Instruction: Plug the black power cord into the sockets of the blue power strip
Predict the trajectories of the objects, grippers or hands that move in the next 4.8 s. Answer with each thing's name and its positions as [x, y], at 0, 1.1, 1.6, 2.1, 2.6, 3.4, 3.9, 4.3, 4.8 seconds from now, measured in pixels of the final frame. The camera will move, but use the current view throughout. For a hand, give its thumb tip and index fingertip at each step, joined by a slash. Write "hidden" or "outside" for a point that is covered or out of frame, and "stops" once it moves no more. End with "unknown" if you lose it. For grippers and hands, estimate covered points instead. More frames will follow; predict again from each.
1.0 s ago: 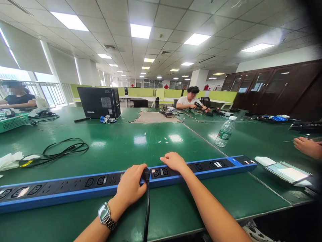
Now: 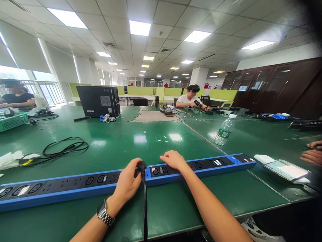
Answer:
black power cord with plug: [145, 194] [158, 196] [210, 190] [193, 193] [195, 193] [188, 194] stops
left hand: [141, 172]/[144, 163] [145, 175]/[147, 165] [149, 176]/[147, 170] stops
right hand: [161, 157]/[165, 163] [141, 178]/[144, 162] [178, 156]/[176, 160] [172, 162]/[171, 163] [172, 160]/[172, 165] [170, 163]/[169, 163] [171, 163]/[170, 161] [168, 164]/[169, 161] [167, 165]/[170, 163]

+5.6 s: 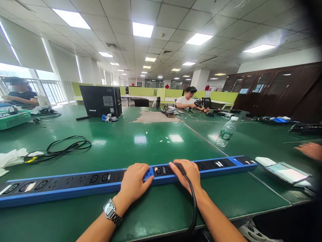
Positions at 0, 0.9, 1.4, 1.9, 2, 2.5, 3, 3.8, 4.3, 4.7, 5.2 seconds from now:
black power cord with plug: [193, 195] [196, 196] [193, 196] [193, 197] [194, 197] [193, 196] [192, 197] [192, 197] [199, 196] [162, 194] [154, 198]
left hand: [151, 176]/[151, 172] [151, 176]/[150, 172] [151, 176]/[151, 171] [151, 176]/[151, 171] [151, 176]/[151, 171] [151, 176]/[151, 171] [151, 176]/[151, 171] [151, 176]/[151, 171] [151, 176]/[151, 168] [146, 178]/[150, 163] [148, 176]/[152, 167]
right hand: [171, 163]/[172, 164] [172, 163]/[173, 164] [169, 165]/[173, 163] [170, 163]/[173, 163] [170, 163]/[173, 163] [172, 163]/[172, 158] [170, 164]/[172, 164] [174, 167]/[175, 164] [175, 164]/[176, 162] [147, 170]/[150, 167] [159, 165]/[155, 164]

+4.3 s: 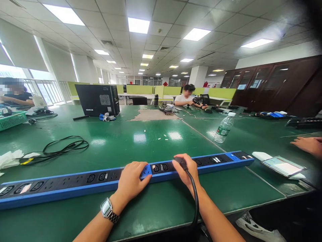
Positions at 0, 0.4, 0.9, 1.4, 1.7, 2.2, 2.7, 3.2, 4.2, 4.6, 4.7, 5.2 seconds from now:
black power cord with plug: [195, 192] [159, 192] [151, 195] [130, 192] [92, 198] [106, 197] [103, 197] [145, 193] [159, 191] [207, 190] [205, 191] [195, 190]
left hand: [148, 174]/[148, 166] [143, 176]/[147, 161] [145, 174]/[149, 165] [134, 162]/[132, 155] [110, 169]/[108, 165] [116, 174]/[115, 167] [115, 175]/[114, 167] [146, 168]/[147, 163] [147, 177]/[145, 155] [151, 180]/[148, 158] [151, 180]/[148, 159] [151, 182]/[154, 167]
right hand: [172, 161]/[173, 159] [144, 168]/[147, 165] [155, 163]/[152, 162] [157, 156]/[161, 164] [157, 156]/[161, 164] [157, 156]/[161, 164] [157, 157]/[160, 164] [157, 156]/[160, 163] [145, 166]/[147, 160] [180, 159]/[179, 157] [180, 161]/[179, 159] [174, 162]/[174, 159]

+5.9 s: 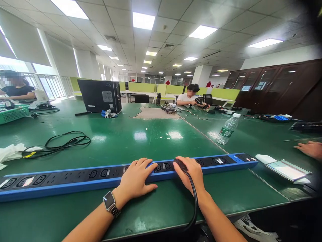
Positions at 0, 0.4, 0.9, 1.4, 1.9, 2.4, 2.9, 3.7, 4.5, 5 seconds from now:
black power cord with plug: [195, 192] [195, 192] [195, 193] [198, 191] [152, 192] [112, 195] [109, 198] [150, 193] [159, 191] [209, 187]
left hand: [155, 186]/[158, 165] [148, 168]/[149, 169] [154, 177]/[155, 169] [153, 174]/[154, 166] [141, 168]/[143, 160] [119, 163]/[118, 158] [120, 174]/[121, 165] [151, 169]/[151, 164] [151, 175]/[149, 165] [154, 179]/[150, 162]
right hand: [175, 163]/[176, 159] [175, 163]/[176, 159] [176, 163]/[176, 159] [177, 162]/[179, 158] [139, 181]/[140, 161] [165, 153]/[164, 155] [164, 154]/[163, 157] [165, 153]/[164, 157] [149, 167]/[150, 160] [181, 155]/[177, 156]

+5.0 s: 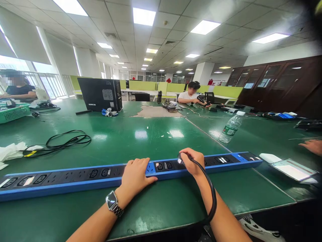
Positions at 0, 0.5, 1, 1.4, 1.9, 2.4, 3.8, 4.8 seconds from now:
black power cord with plug: [212, 187] [200, 190] [202, 190] [159, 192] [102, 200] [109, 198] [156, 191] [198, 190]
left hand: [155, 178]/[151, 161] [155, 178]/[151, 162] [155, 178]/[152, 159] [149, 168]/[151, 159] [115, 170]/[112, 163] [120, 171]/[117, 164] [149, 173]/[146, 166] [154, 176]/[147, 164]
right hand: [182, 154]/[179, 155] [178, 158]/[176, 158] [182, 159]/[179, 158] [145, 172]/[145, 160] [173, 155]/[173, 152] [172, 155]/[171, 155] [149, 165]/[150, 160] [179, 161]/[177, 159]

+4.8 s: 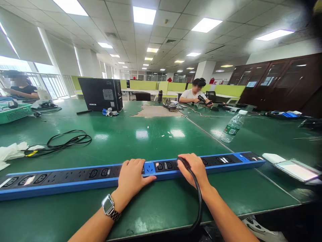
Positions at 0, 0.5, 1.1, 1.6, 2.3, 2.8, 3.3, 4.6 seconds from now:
black power cord with plug: [199, 191] [196, 188] [101, 195] [107, 196] [145, 193] [152, 192] [175, 191] [165, 188]
left hand: [154, 176]/[147, 164] [154, 176]/[149, 159] [118, 161]/[114, 154] [119, 174]/[121, 165] [149, 165]/[151, 158] [147, 167]/[149, 155] [157, 175]/[159, 158] [150, 169]/[154, 155]
right hand: [179, 161]/[178, 159] [176, 158]/[174, 154] [165, 154]/[164, 149] [167, 154]/[166, 157] [167, 154]/[166, 158] [153, 172]/[151, 162] [161, 163]/[158, 156] [150, 166]/[152, 154]

